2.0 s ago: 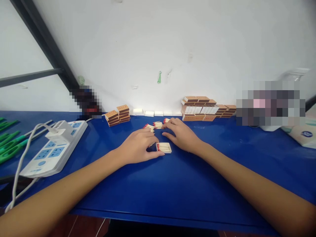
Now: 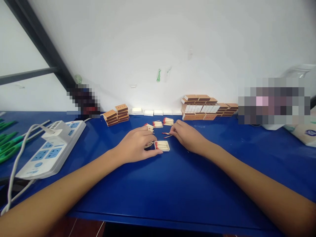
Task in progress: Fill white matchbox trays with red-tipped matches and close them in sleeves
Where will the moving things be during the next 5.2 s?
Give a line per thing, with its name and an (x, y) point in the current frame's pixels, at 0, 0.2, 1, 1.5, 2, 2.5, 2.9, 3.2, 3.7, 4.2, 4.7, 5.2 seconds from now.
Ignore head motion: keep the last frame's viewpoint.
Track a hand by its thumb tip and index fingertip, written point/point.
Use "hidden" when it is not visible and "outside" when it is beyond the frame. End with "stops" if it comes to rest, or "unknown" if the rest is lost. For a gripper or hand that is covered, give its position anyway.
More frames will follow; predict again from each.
small bunch of red-tipped matches: (166, 134) (167, 134) (168, 136) (169, 138) (162, 144) (162, 144) (162, 145) hidden hidden hidden hidden hidden
red-tipped match: (168, 137) (168, 137) hidden hidden hidden hidden hidden (170, 139) (162, 145) (162, 145) hidden hidden
right hand: (170, 131)/(172, 135) (170, 131)/(172, 135) (170, 135)/(174, 138) (174, 136)/(176, 140) (166, 145)/(166, 148) (167, 145)/(170, 146) (166, 143)/(169, 146) (172, 139)/(176, 140) (165, 146)/(168, 149) (165, 146)/(169, 150) (172, 130)/(171, 129) (163, 147)/(165, 150)

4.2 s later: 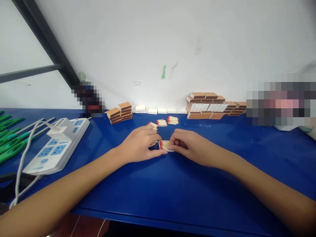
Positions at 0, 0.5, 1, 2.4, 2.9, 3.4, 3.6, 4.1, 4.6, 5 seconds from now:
white matchbox tray with matches: (167, 145) (167, 147) (167, 147) (168, 147) (168, 146) (168, 146) (168, 146) (166, 136) (165, 134) (164, 133)
brown matchbox sleeve: (240, 103) (240, 103) (240, 103) hidden hidden (244, 102) (245, 100) (197, 110) (181, 131) (177, 132)
left hand: (168, 153)/(159, 145) (168, 155)/(160, 146) (169, 157)/(160, 146) (168, 155)/(161, 146) (168, 154)/(161, 145) (168, 153)/(161, 144) (168, 153)/(161, 145) (166, 143)/(160, 134) (165, 140)/(159, 132) (162, 140)/(158, 131)
right hand: (170, 145)/(174, 149) (177, 129)/(176, 127) (168, 146)/(170, 149) (240, 102)/(247, 104) (243, 102)/(251, 106) (244, 103)/(254, 103) (249, 101)/(255, 100) (203, 105)/(207, 113) (183, 137)/(182, 125) (180, 139)/(177, 130)

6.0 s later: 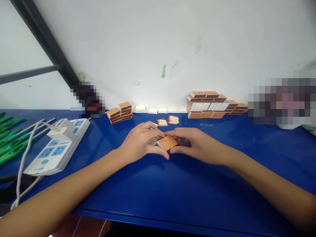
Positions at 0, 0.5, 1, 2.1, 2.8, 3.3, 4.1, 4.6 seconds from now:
brown matchbox sleeve: (167, 143) (167, 145) (158, 127) (126, 112) (112, 110) stops
left hand: (169, 160)/(166, 138) (172, 161)/(166, 140) (155, 133)/(156, 121) (143, 113)/(140, 110) (163, 140)/(162, 139) (163, 138)/(163, 137) (155, 127)/(153, 127) (156, 128)/(153, 128)
right hand: (169, 152)/(163, 143) (170, 152)/(162, 138) (175, 139)/(173, 130) (185, 127)/(185, 126) (240, 97)/(239, 100) (244, 98)/(234, 98) (163, 110)/(163, 109) (165, 111)/(166, 113)

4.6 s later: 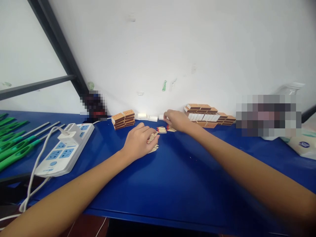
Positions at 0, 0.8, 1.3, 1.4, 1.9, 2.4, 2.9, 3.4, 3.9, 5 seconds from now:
white matchbox tray: (162, 118) (171, 149) (172, 149) (172, 149) (173, 152) (173, 151) (173, 149) stops
small bunch of red-tipped matches: hidden hidden (171, 132) (172, 133) (174, 136) (175, 137) (176, 138) (177, 139) (178, 140) (180, 140)
left hand: (158, 135)/(155, 135) (170, 157)/(169, 145) (177, 163)/(173, 150) (176, 163)/(171, 153) (171, 160)/(172, 150) (171, 157)/(172, 145) (170, 156)/(171, 144) (169, 154)/(170, 143) (169, 155)/(171, 144) (168, 153)/(170, 142)
right hand: (166, 120)/(166, 122) (172, 131)/(173, 130) (171, 133)/(173, 133) (172, 134)/(174, 133) (174, 137)/(177, 137) (175, 137)/(179, 138) (177, 138)/(181, 139) (180, 139)/(183, 142) (183, 140)/(185, 142) (186, 138)/(186, 142)

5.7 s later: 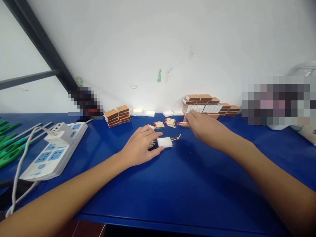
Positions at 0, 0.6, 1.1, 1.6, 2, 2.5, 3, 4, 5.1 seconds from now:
white matchbox tray: (164, 142) (166, 145) (167, 146) (166, 147) (166, 148) (166, 147) (169, 147) stops
small bunch of red-tipped matches: (182, 124) (165, 144) (166, 146) (166, 147) (166, 149) (166, 147) (167, 147) stops
left hand: (163, 148)/(164, 136) (165, 151)/(166, 136) (166, 151)/(166, 136) (167, 153)/(168, 137) stops
right hand: (188, 124)/(186, 126) (175, 143)/(172, 147) (167, 142)/(173, 144) (167, 148)/(173, 152) (168, 150)/(174, 154) (167, 149)/(174, 153) (169, 145)/(172, 148) (169, 145)/(174, 151) (172, 147)/(177, 153)

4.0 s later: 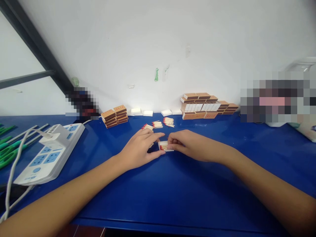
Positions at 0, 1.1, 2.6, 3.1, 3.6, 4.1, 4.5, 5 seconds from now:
white matchbox tray: (166, 146) (167, 148) (163, 137) (163, 137) (163, 136) (163, 142) (165, 145) (164, 145)
small bunch of red-tipped matches: (165, 147) (167, 148) (163, 138) (163, 139) (163, 137) (163, 144) (165, 146) (164, 146)
red-tipped match: hidden hidden (176, 138) (174, 136) (173, 133) (166, 139) (165, 144) hidden
left hand: (165, 153)/(166, 135) (165, 154)/(167, 136) (162, 143)/(160, 128) (162, 143)/(160, 129) (161, 144)/(160, 130) (161, 147)/(162, 138) (164, 150)/(162, 143) (163, 151)/(161, 142)
right hand: (167, 145)/(173, 151) (170, 147)/(175, 153) (180, 135)/(183, 138) (174, 138)/(176, 140) (173, 132)/(176, 135) (169, 136)/(171, 138) (165, 144)/(168, 145) (170, 135)/(172, 136)

